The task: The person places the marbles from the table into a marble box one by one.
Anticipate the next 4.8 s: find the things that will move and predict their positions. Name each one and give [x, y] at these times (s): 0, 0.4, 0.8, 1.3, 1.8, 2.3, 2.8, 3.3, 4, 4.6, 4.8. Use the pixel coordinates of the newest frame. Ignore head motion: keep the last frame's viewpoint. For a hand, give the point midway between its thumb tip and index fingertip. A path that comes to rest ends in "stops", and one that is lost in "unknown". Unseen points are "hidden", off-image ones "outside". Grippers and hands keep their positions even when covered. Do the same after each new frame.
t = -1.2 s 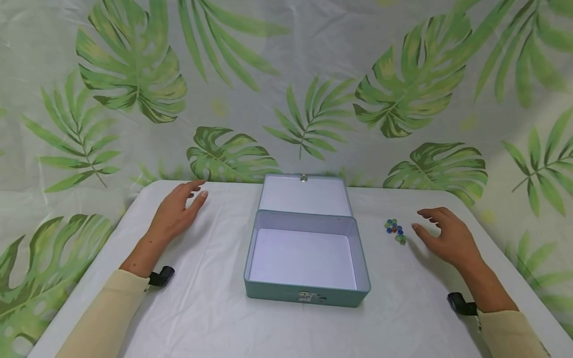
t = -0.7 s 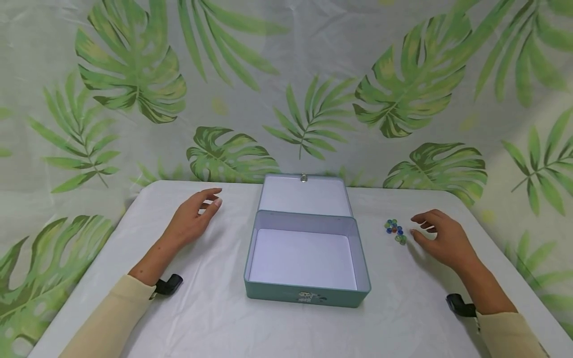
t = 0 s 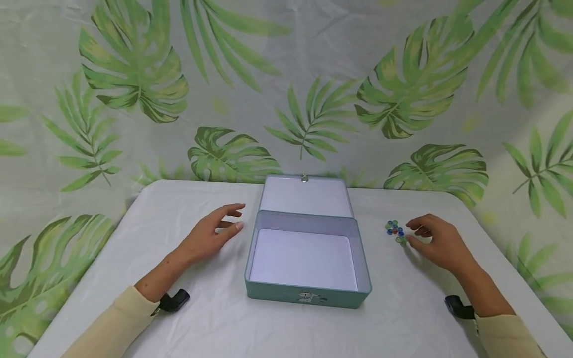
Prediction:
green glass marble: [404, 239] [404, 239] [404, 239] [405, 238] [405, 239] [404, 239] [406, 238] [398, 235] [380, 233] [362, 236] [358, 236]
left hand: [248, 214] [258, 221] [263, 226] stops
right hand: [409, 232] [406, 235] [406, 239] [408, 239] [409, 242] [408, 242] [408, 239] [401, 234] [384, 233] [366, 237] [362, 238]

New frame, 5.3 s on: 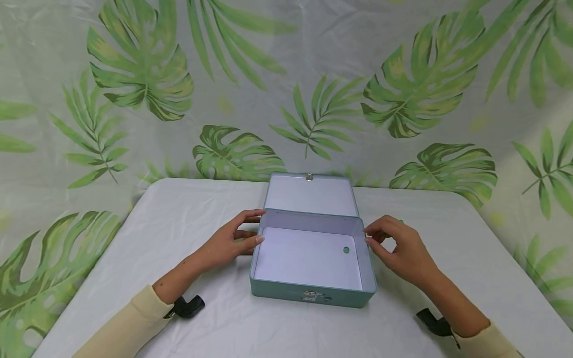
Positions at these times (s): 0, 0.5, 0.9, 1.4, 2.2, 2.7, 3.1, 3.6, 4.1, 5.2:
clear greyish marble: [406, 243] [406, 243] [406, 243] [406, 243] [405, 242] [404, 242] [399, 239] [387, 237] [373, 236] [336, 262]
right hand: [368, 236] [387, 231] [408, 228] [410, 237] [408, 245] [407, 245] [401, 240] [389, 237] [376, 237] [369, 241]

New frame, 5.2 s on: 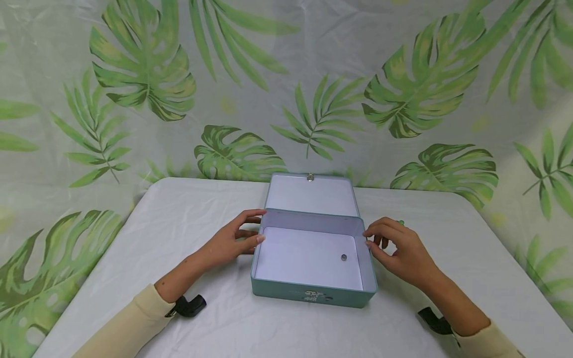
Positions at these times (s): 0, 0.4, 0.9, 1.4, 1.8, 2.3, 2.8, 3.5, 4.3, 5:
clear yellowish marble: [403, 238] [403, 238] [403, 238] [403, 238] [404, 238] [403, 241] [399, 237] [386, 235] [370, 236] [361, 239]
right hand: [369, 240] [381, 235] [405, 228] [409, 235] [408, 242] [408, 244] [403, 240] [389, 237] [373, 239] [366, 244]

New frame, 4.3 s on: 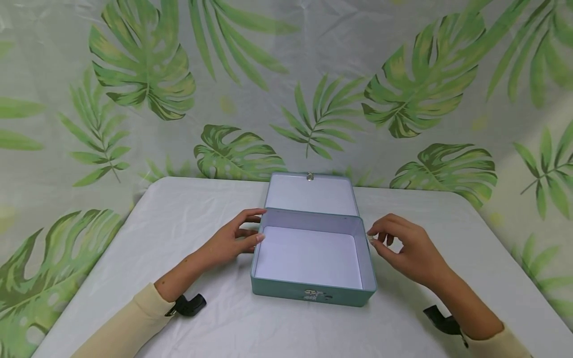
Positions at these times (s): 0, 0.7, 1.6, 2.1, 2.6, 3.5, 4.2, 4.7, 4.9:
clear yellowish marble: [371, 237] [362, 240] [353, 267] [353, 267] [353, 267] [353, 267] hidden hidden hidden
dark blue marble: [406, 233] [406, 233] [406, 233] [406, 233] [406, 233] [406, 233] [404, 237] [397, 236] [394, 237]
right hand: [373, 239] [366, 244] [377, 237] [392, 231] [403, 231] [408, 235] [406, 242] [399, 240] [396, 239]

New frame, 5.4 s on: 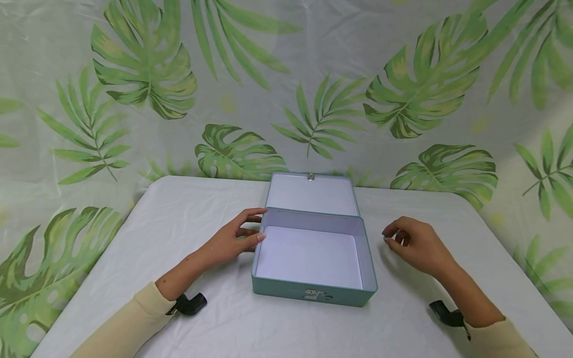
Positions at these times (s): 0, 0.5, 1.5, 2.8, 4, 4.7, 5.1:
dark blue marble: [385, 236] [378, 234] [361, 242] [357, 285] hidden hidden hidden
right hand: [388, 238] [381, 236] [364, 243] [395, 227] [405, 234] stops

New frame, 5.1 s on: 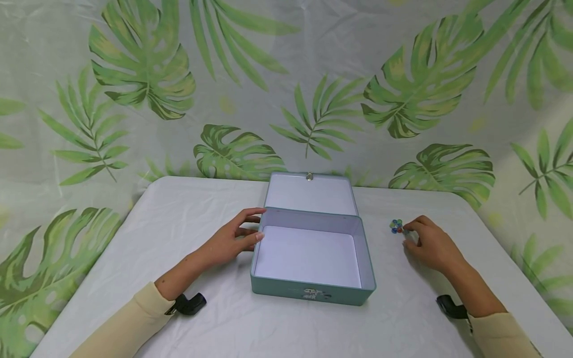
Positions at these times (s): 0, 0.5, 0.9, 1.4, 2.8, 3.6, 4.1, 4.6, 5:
light blue marble: [405, 231] [405, 239] [400, 236] [388, 235] [363, 239] [332, 269] [332, 269] hidden hidden
right hand: [407, 235] [407, 242] [402, 239] [390, 237] [366, 241] [370, 238] [385, 230] [401, 226] [404, 230]

